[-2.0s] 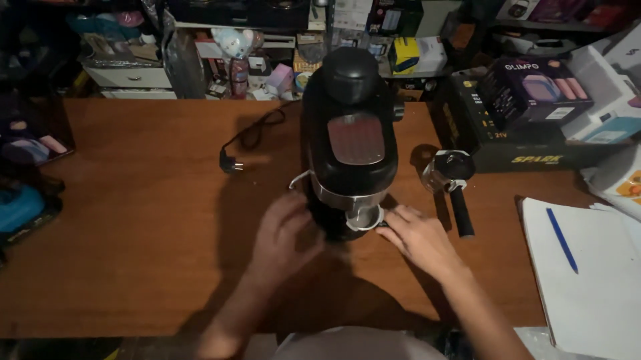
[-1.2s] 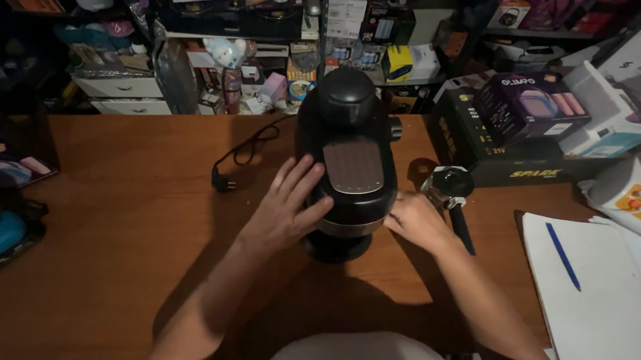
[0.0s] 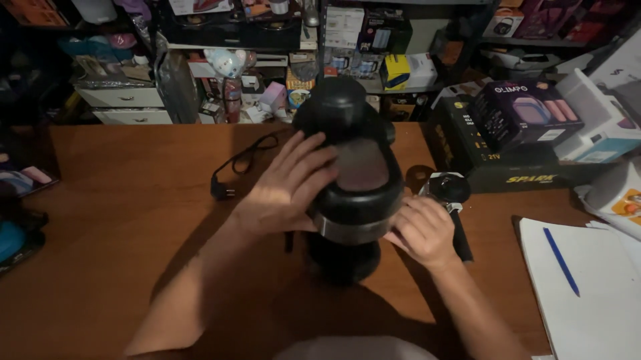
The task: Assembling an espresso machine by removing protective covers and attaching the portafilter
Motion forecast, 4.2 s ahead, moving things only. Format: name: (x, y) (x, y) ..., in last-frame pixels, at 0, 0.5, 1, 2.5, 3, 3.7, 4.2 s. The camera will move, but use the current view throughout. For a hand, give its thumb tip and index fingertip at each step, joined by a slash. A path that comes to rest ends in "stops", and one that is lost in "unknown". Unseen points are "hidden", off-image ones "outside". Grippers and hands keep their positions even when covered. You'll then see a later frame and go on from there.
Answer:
black espresso machine: (348, 182) (352, 228) (341, 217) stops
steel portafilter with black handle: hidden (376, 213) (364, 198) (359, 198) (359, 189) (360, 189) (358, 194)
left hand: (331, 241)/(342, 167) (336, 205)/(316, 122) (327, 189)/(310, 127) (321, 184)/(308, 127) (320, 183)/(307, 129) (321, 187)/(307, 128) (319, 189)/(304, 129)
right hand: (379, 231)/(392, 219) (387, 219)/(393, 205) (377, 206)/(379, 189) (368, 206)/(368, 191) (369, 195)/(365, 183) (370, 196)/(367, 182) (366, 198)/(363, 185)

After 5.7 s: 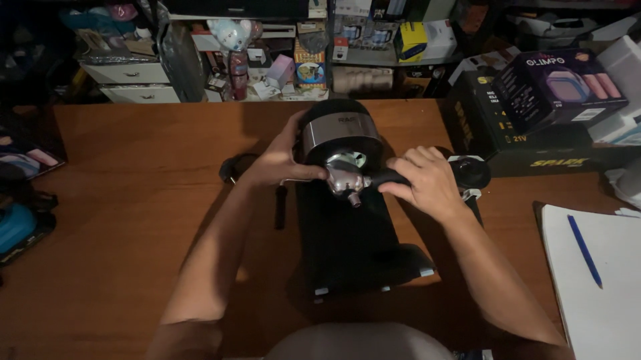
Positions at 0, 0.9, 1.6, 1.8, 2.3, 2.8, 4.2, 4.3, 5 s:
black espresso machine: (346, 208) (342, 206) (361, 199) (363, 199) (361, 198) (361, 201) (352, 206) stops
steel portafilter with black handle: (369, 181) (358, 175) (377, 176) (379, 174) (377, 171) (390, 169) (386, 159) (386, 158) (384, 143)
left hand: (325, 180)/(311, 111) (320, 180)/(306, 109) (336, 165)/(336, 109) (341, 165)/(338, 108) (339, 167)/(341, 113) (340, 171)/(334, 110) (335, 180)/(319, 112) (333, 180)/(319, 114) (329, 182)/(317, 113)
right hand: (378, 190)/(389, 166) (378, 182)/(399, 159) (409, 179)/(424, 160) (410, 179)/(424, 161) (405, 177)/(421, 155) (403, 181)/(418, 157) (386, 182)/(404, 154) (386, 181)/(404, 153) (385, 168)/(405, 142)

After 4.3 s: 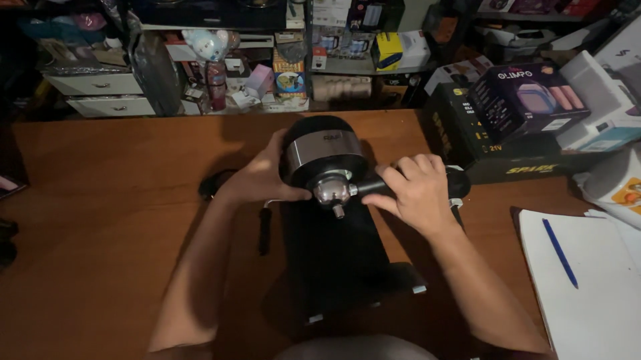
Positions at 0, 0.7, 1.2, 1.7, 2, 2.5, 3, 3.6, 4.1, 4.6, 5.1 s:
black espresso machine: (333, 223) (331, 224) (329, 222) (333, 224) (333, 222) (338, 224) (332, 226) (361, 231) (370, 186) (362, 167) (365, 174)
steel portafilter with black handle: (358, 189) (353, 185) (347, 185) (356, 186) (354, 185) (361, 187) (427, 213) stops
left hand: (311, 200)/(295, 133) (308, 201)/(293, 132) (309, 203)/(290, 133) (311, 200)/(292, 128) (313, 195)/(292, 128) (316, 199)/(296, 129) (337, 200)/(312, 118) (345, 226)/(348, 117) (347, 208)/(360, 118) (347, 169)/(363, 149) (337, 191)/(348, 170)
right hand: (363, 199)/(380, 170) (360, 189)/(379, 163) (360, 190)/(379, 170) (361, 195)/(378, 165) (356, 193)/(378, 166) (361, 197)/(381, 167) (391, 264)/(396, 237) (378, 248)/(385, 228) (364, 220)/(377, 189) (381, 230)/(386, 219) (356, 268)/(352, 241)

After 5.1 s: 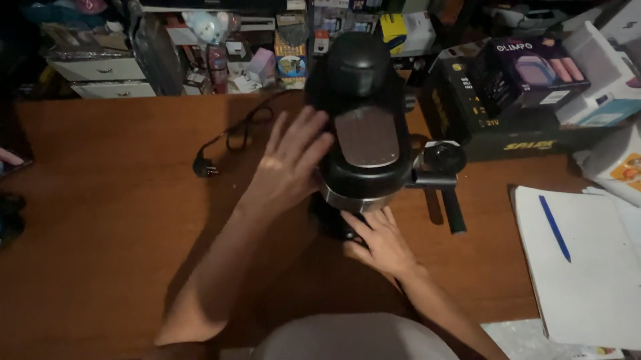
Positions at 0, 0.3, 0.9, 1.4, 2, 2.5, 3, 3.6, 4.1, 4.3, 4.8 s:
glass carafe with black lid and handle: (438, 165) (438, 165) (438, 189) (388, 229) (355, 240) (349, 227) (349, 230) (347, 219) stops
left hand: (327, 158)/(335, 135) (301, 217)/(274, 186) (306, 233)/(293, 215) (331, 248)/(326, 226) (357, 269)/(330, 211) (337, 246)/(325, 197) (335, 243)/(326, 205) (303, 222)/(294, 214) (296, 220)/(284, 204) (292, 218)/(277, 200) (291, 219)/(275, 202)
right hand: (349, 240)/(345, 214) (376, 226)/(384, 206) (458, 227)/(471, 222) (423, 275)/(428, 253) (368, 315)/(364, 274) (336, 289)/(340, 263) (337, 256)/(367, 209) (337, 233)/(370, 190) (354, 227)/(373, 196) (356, 227)/(376, 198) (355, 226)/(376, 200)

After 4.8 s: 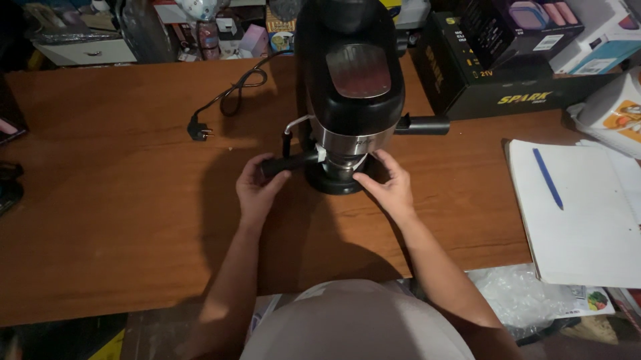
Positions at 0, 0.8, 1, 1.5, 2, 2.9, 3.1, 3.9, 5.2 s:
glass carafe with black lid and handle: (343, 167) (348, 172) (363, 181) (362, 198) (361, 195) (353, 197) (355, 202) (358, 210) (355, 208)
white tape strip: (360, 164) (360, 164) (360, 164) (360, 164) (360, 164) (376, 155) (375, 157) (377, 161) (369, 158)
left hand: (289, 173)/(272, 157) (299, 194)/(283, 182) (310, 222)/(310, 196) (354, 232)/(346, 194) (354, 230)/(342, 184) (346, 228)/(337, 190) (346, 230)/(345, 197) (346, 236)/(335, 239) (341, 236)/(329, 239)
right hand: (353, 177)/(373, 151) (343, 187)/(369, 152) (358, 209)/(383, 168) (380, 215)/(392, 191) (385, 208)/(393, 199) (385, 209)/(386, 198) (380, 210)/(384, 198) (379, 207)/(384, 198) (374, 215)/(379, 199)

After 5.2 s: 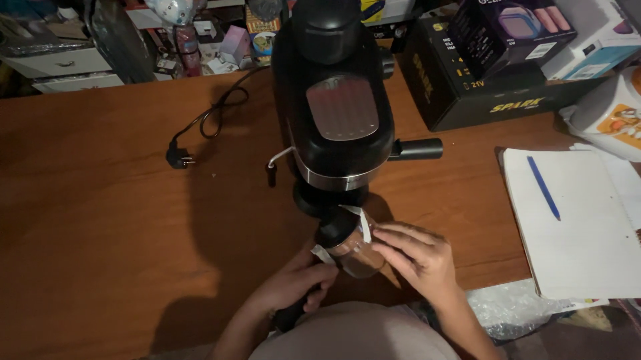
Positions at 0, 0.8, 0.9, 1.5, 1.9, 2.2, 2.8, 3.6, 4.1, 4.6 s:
glass carafe with black lid and handle: (350, 241) (349, 241) (350, 241) (352, 244) (350, 243) (351, 244) (348, 244) (343, 242) (348, 252) (352, 255)
white tape strip: (362, 216) (364, 217) (364, 217) (369, 220) (365, 218) (368, 220) (374, 236) (398, 252) (407, 250) (412, 245)
left hand: (337, 273)/(324, 278) (337, 275)/(332, 257) (338, 273)/(329, 259) (338, 276)/(335, 259) (336, 275)/(327, 263) (336, 276)/(327, 262) (332, 279)/(331, 222) (301, 266)/(342, 240) (303, 269)/(351, 255) (318, 273)/(352, 259)
right hand: (370, 251)/(375, 235) (374, 253)/(373, 245) (373, 250)/(376, 244) (380, 247)/(385, 244) (374, 259)/(375, 235) (375, 253)/(374, 244) (403, 252)/(399, 248) (449, 245)/(445, 244) (469, 239)/(462, 239) (472, 233)/(465, 231)

